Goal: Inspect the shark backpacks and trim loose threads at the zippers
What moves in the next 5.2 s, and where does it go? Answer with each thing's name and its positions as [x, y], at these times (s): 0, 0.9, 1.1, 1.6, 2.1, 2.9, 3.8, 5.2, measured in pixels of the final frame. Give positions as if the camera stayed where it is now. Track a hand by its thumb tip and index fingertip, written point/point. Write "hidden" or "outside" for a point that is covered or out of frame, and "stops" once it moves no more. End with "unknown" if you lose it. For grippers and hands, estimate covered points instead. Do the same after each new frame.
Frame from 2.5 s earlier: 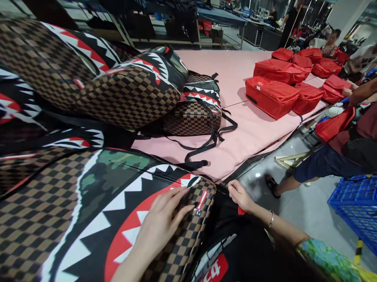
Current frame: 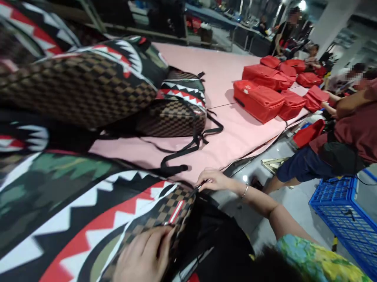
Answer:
checkered camo shark backpack: [88, 219] [52, 248] [46, 253] [31, 262] [35, 261] [37, 260] [24, 273] [31, 268]
red-handled snips: [201, 186] [191, 193] [187, 197] [176, 216] [191, 209] [195, 240] [196, 239] [188, 183]
left hand: [168, 243]/[166, 238] [160, 244]/[158, 242] [157, 245]/[156, 243] [158, 241]/[156, 237] [158, 235]/[160, 238] [159, 231]/[163, 237] [158, 241]/[159, 247] [188, 260]/[192, 259]
right hand: [195, 194]/[196, 191] [190, 198]/[187, 194] [189, 200]/[185, 195] [180, 215]/[177, 210] [185, 219]/[187, 211] [186, 235]/[186, 245] [187, 221]/[185, 234] [190, 191]/[188, 189]

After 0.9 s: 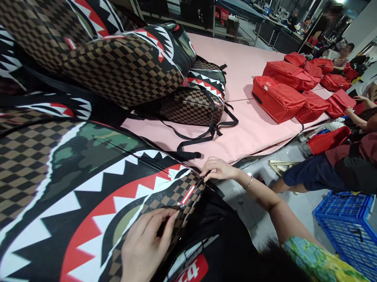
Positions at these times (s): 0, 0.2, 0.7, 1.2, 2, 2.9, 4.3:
checkered camo shark backpack: [94, 200] [89, 202] [79, 206] [81, 207] [83, 207] [74, 214] [78, 211]
red-handled snips: [203, 178] [200, 181] [189, 196] [203, 193] [204, 222] [205, 221] [203, 168]
left hand: [174, 217]/[173, 216] [172, 217]/[171, 216] [172, 214]/[171, 210] [173, 209]/[173, 212] [174, 206]/[176, 212] [173, 215]/[173, 220] [197, 238]/[200, 239]
right hand: [202, 183]/[200, 178] [202, 184]/[199, 179] [193, 196]/[190, 191] [197, 200]/[199, 193] [197, 215]/[195, 224] [198, 203]/[196, 214] [204, 176]/[202, 174]

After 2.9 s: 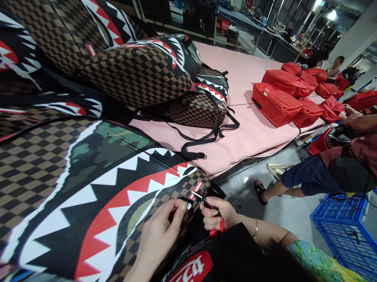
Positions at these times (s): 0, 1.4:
red-handled snips: [212, 213] [210, 165]
left hand: [184, 206]/[183, 211] [206, 227]/[209, 228]
right hand: [206, 197]/[204, 206] [212, 172]/[209, 171]

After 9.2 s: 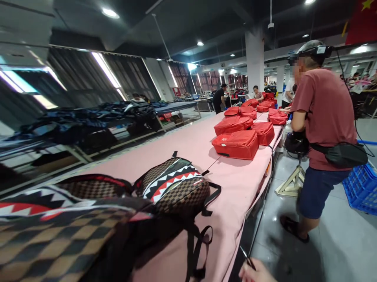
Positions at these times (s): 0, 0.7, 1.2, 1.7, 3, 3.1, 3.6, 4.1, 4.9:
red-handled snips: hidden [252, 278] [265, 273] [263, 279] outside outside outside [256, 253] [245, 268]

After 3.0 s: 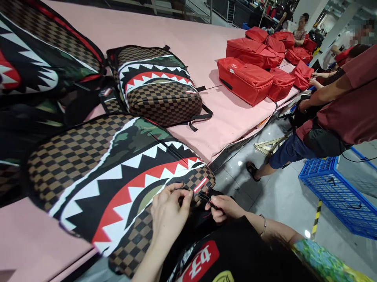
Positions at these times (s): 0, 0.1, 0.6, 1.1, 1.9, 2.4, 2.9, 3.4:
checkered camo shark backpack: [118, 186] [115, 186] [115, 187] [120, 183] [125, 182] [123, 182] [119, 185] [117, 187]
red-handled snips: [210, 203] [208, 203] [208, 207] [224, 172] [210, 176] [209, 175] [201, 183] [217, 162]
left hand: [190, 192]/[189, 197] [189, 191]/[188, 197] [187, 193]/[186, 199] [210, 193]/[201, 189] [202, 190]/[202, 190] [163, 210]/[163, 214] [155, 214]/[157, 217] [194, 211]/[194, 201]
right hand: [211, 196]/[207, 209] [209, 196]/[206, 209] [203, 196]/[200, 208] [223, 175]/[221, 170] [215, 175]/[214, 173] [211, 177]/[209, 174] [203, 183]/[201, 181] [212, 169]/[212, 167]

